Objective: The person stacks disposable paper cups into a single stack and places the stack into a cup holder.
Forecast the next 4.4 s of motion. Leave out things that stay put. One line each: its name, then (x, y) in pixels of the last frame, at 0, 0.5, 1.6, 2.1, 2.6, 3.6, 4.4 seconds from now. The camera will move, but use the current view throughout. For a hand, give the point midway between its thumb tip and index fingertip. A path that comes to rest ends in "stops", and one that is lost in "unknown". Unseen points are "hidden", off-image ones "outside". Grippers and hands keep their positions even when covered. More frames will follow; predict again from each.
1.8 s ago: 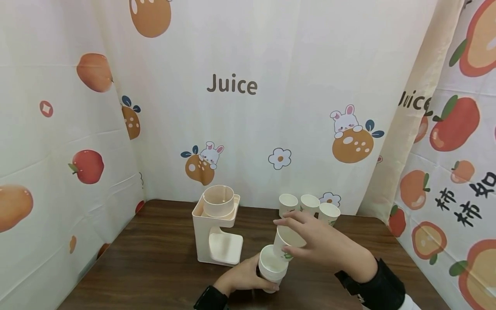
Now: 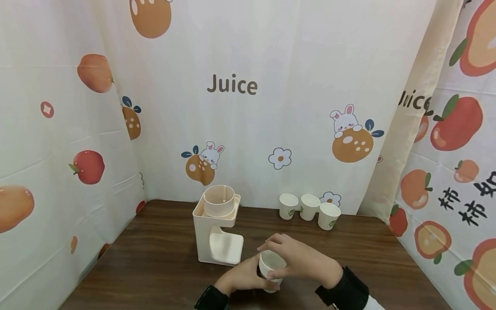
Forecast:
right hand: (263, 267) (264, 263) (304, 242) (318, 227) (326, 215) (324, 209) (323, 210)

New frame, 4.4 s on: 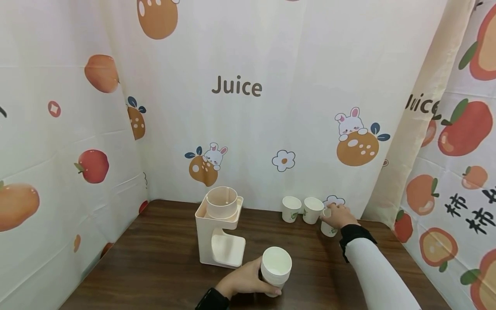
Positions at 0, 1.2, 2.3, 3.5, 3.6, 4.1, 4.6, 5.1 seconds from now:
white paper cup with green print: (329, 223) (329, 231) (321, 249) (301, 245) (298, 246) (286, 250) (280, 257) (277, 262)
right hand: (327, 213) (323, 223) (313, 243) (295, 240) (291, 242) (278, 249) (270, 257) (266, 265)

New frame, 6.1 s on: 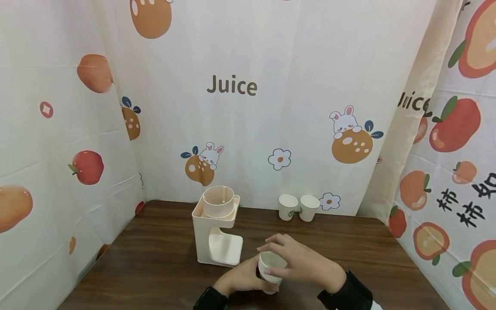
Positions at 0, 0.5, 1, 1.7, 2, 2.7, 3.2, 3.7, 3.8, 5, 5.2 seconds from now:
white paper cup with green print: (288, 207) (288, 207) (288, 207) (288, 207) (288, 207) (285, 207) (284, 207) (284, 209) (284, 209) (289, 222) (289, 225)
right hand: (262, 264) (269, 253) (279, 237) (285, 220) (286, 216) (283, 206) (282, 203) (279, 203) (279, 204) (282, 217) (283, 220)

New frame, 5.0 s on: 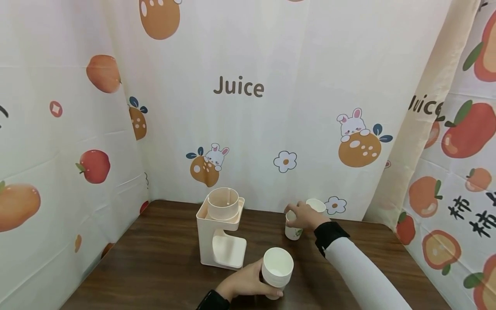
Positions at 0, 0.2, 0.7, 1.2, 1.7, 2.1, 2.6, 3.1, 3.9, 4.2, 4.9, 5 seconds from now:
white paper cup with green print: (294, 226) (295, 229) (298, 237) (302, 239) (304, 240) (301, 242) (290, 245) (282, 256) (279, 264) stops
right hand: (287, 220) (288, 223) (292, 234) (295, 235) (296, 235) (292, 236) (281, 247) (273, 255) (268, 269) (267, 271) (270, 269) (273, 269)

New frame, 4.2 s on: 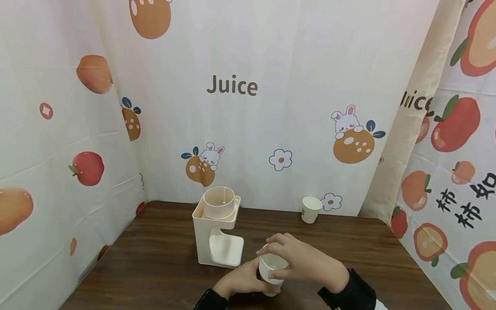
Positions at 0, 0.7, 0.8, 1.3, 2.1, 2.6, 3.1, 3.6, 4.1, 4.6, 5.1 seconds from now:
white paper cup with green print: (311, 209) (311, 209) (311, 209) (311, 209) (311, 209) (311, 209) (311, 209) (307, 207) (307, 210) (307, 216) (307, 221)
right hand: (264, 269) (267, 267) (269, 266) (287, 261) (301, 232) (306, 220) (306, 207) (306, 203) (303, 205) (303, 208) (302, 214)

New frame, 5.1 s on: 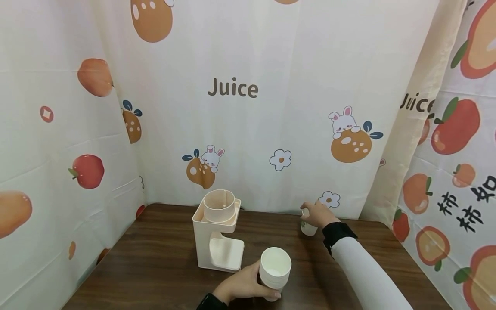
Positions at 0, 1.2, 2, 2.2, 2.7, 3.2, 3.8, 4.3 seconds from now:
white paper cup with green print: (308, 223) (309, 241) (308, 254) (307, 256) (305, 253) (297, 249) (281, 251) (276, 258)
right hand: (303, 216) (302, 235) (301, 248) (300, 249) (299, 247) (289, 241) (271, 248) (267, 256)

